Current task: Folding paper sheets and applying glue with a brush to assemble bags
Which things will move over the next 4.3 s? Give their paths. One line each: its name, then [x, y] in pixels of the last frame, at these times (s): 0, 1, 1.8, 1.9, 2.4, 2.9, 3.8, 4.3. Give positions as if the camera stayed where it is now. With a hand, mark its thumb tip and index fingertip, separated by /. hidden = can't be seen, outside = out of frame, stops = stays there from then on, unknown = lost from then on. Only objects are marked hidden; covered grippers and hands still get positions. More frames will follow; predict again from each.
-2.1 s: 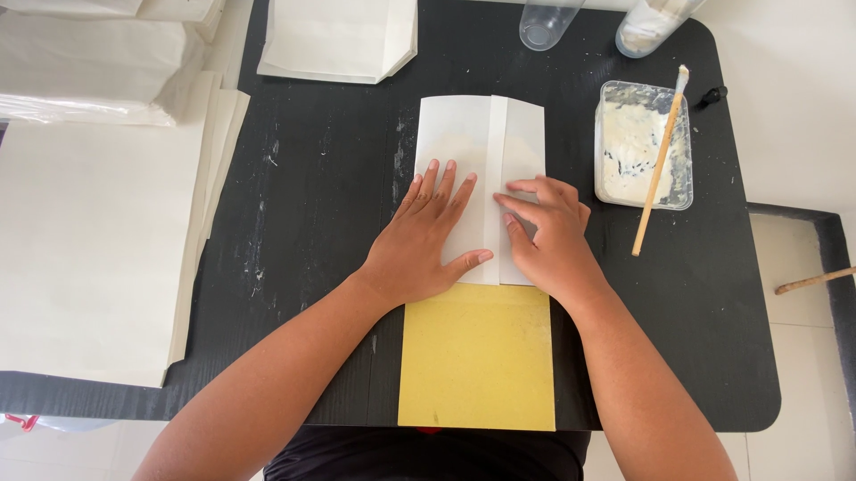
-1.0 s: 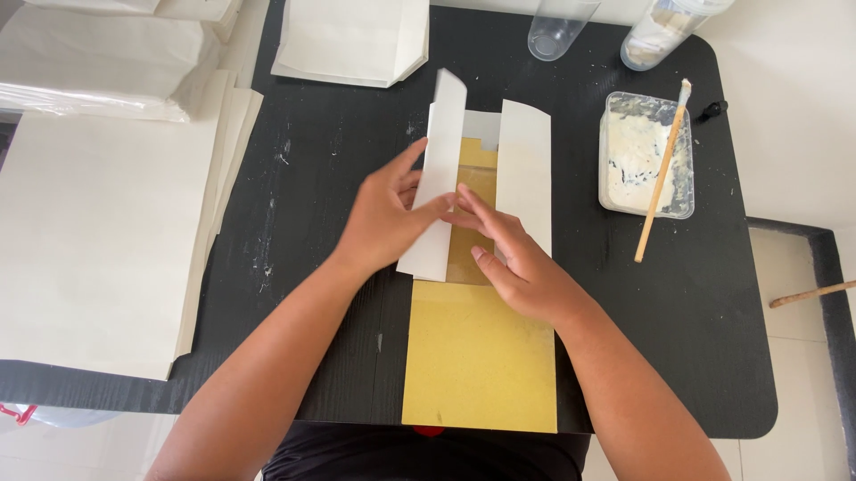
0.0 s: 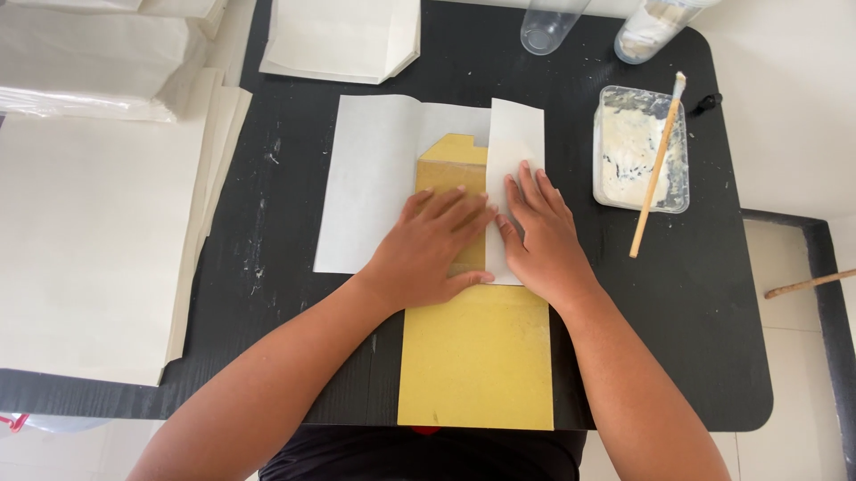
clear plastic tub of glue: [641, 150] [622, 161] [591, 163] stops
long wooden glue brush: [657, 164] [643, 173] [627, 180] [644, 169] [738, 127] [767, 140] [732, 152] [737, 132]
right hand: [499, 219]/[505, 183] [571, 195]/[645, 152] [628, 179]/[609, 158] [629, 151]/[615, 136] [639, 148]/[624, 158] [667, 151]/[656, 153] [619, 149]/[623, 148] [620, 148]/[625, 152]

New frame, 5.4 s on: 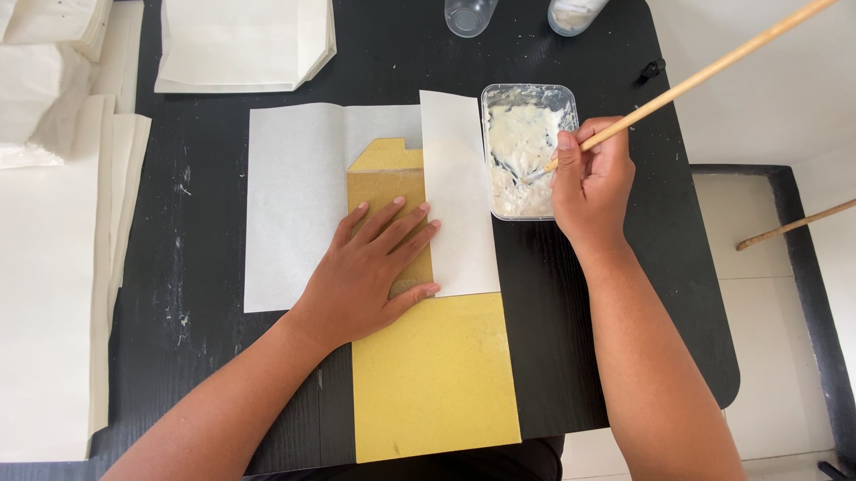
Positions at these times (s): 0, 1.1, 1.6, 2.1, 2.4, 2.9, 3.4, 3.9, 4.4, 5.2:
clear plastic tub of glue: [530, 151] [530, 151] [530, 151] [530, 151] [534, 149] [536, 132] stops
long wooden glue brush: [678, 90] [680, 93] [691, 93] [667, 126] [680, 137] [645, 160] [581, 177] [414, 74] [410, 70] [341, 164]
left hand: [438, 289]/[435, 229] [438, 289]/[435, 230] [438, 287]/[436, 229] [439, 287]/[437, 226] [441, 293]/[436, 229] [437, 293]/[434, 229] [438, 295]/[432, 234] [425, 282]/[421, 228] [257, 166]/[267, 154] [258, 166]/[248, 139]
right hand: [567, 133]/[575, 139] [570, 135]/[571, 135] [604, 122]/[604, 119] [583, 131]/[583, 127] [620, 127]/[626, 124] [555, 149]/[561, 143] [455, 192]/[473, 178] [358, 92]/[365, 91] [341, 99]/[355, 99] [269, 243]/[281, 230]

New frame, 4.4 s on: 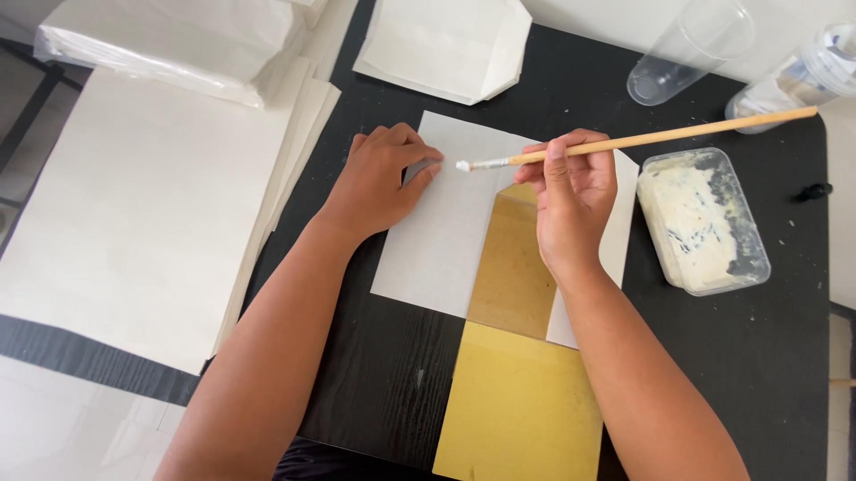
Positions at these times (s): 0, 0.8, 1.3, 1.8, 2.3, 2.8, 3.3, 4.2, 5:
long wooden glue brush: [638, 139] [536, 201] [530, 225] [542, 232] [531, 235] [517, 238] [506, 231] [518, 218] [539, 198]
left hand: [431, 169]/[440, 161] [425, 168]/[427, 142] [416, 164]/[428, 150] stops
right hand: [555, 143]/[564, 145] [437, 247]/[451, 239] [426, 260]/[438, 250] [427, 258]/[437, 254] [424, 263]/[435, 261] [416, 274]/[425, 274] [417, 278]/[423, 277] [423, 265]/[432, 261] [443, 231]/[457, 228]

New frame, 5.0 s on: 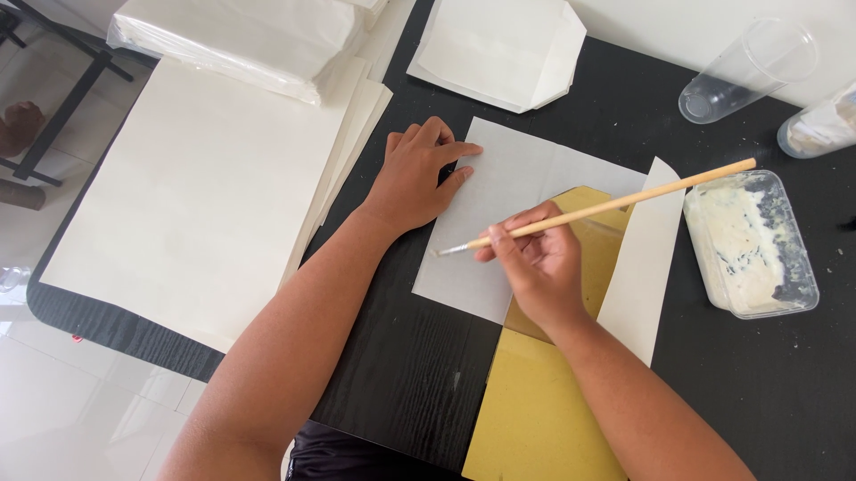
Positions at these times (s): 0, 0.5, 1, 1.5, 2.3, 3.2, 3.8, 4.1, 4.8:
long wooden glue brush: [595, 208] [593, 209] [600, 235] [574, 239] [660, 219] [630, 130] [584, 151] [601, 150] [567, 129]
left hand: [467, 169]/[474, 152] [466, 169]/[474, 153] [466, 168]/[475, 154] [467, 169]/[475, 155] [495, 217]/[489, 167] [554, 366]/[563, 278] stops
right hand: [494, 234]/[507, 233] [497, 219]/[509, 219] [496, 225]/[510, 224] [471, 266]/[483, 264] [594, 198]/[608, 203] [502, 183]/[505, 168] [485, 194]/[493, 179] [491, 182]/[500, 170] [485, 170]/[504, 172]

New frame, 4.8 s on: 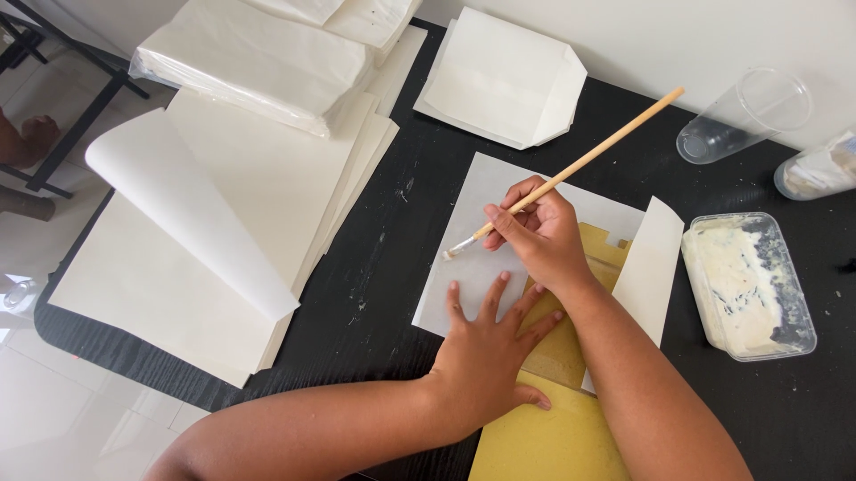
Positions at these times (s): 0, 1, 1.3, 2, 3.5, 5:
long wooden glue brush: [566, 174] [593, 176] [596, 167] [611, 205] [586, 165] [594, 238]
right hand: [486, 209]/[504, 212] [498, 206]/[516, 210] [499, 194]/[517, 204] [502, 214]/[516, 219] [504, 187]/[519, 196] [474, 237]/[481, 223]

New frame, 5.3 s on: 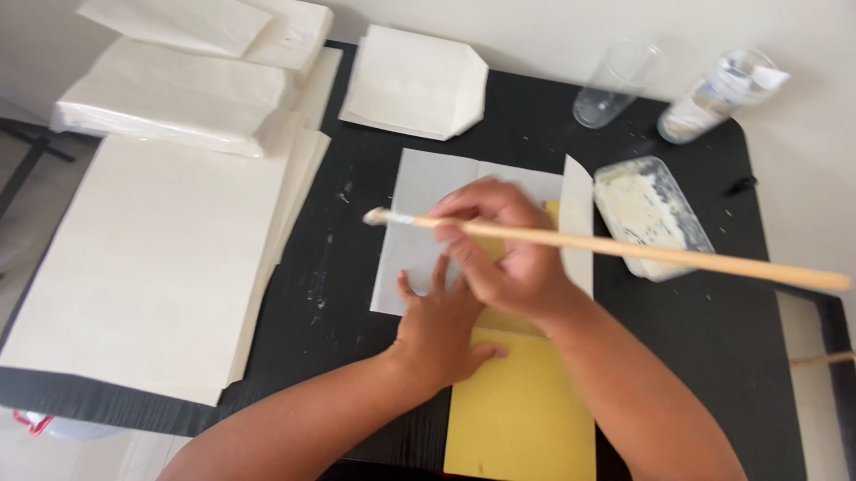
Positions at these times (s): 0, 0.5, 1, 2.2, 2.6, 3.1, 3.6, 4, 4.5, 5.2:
long wooden glue brush: [605, 246] [793, 271] [796, 257] [810, 202] [795, 197] [790, 196] [822, 202] [805, 200] [788, 200] [789, 199]
left hand: [504, 357]/[489, 278] [516, 343]/[496, 274] [501, 309]/[488, 270] stops
right hand: [440, 224]/[448, 200] [702, 215]/[721, 207] [692, 213]/[698, 208] [718, 213]/[711, 209] [724, 215]/[720, 209] [702, 209]/[705, 214] [717, 210]/[711, 214] [712, 209]/[703, 214] [711, 211]/[699, 214] [704, 211]/[698, 215]

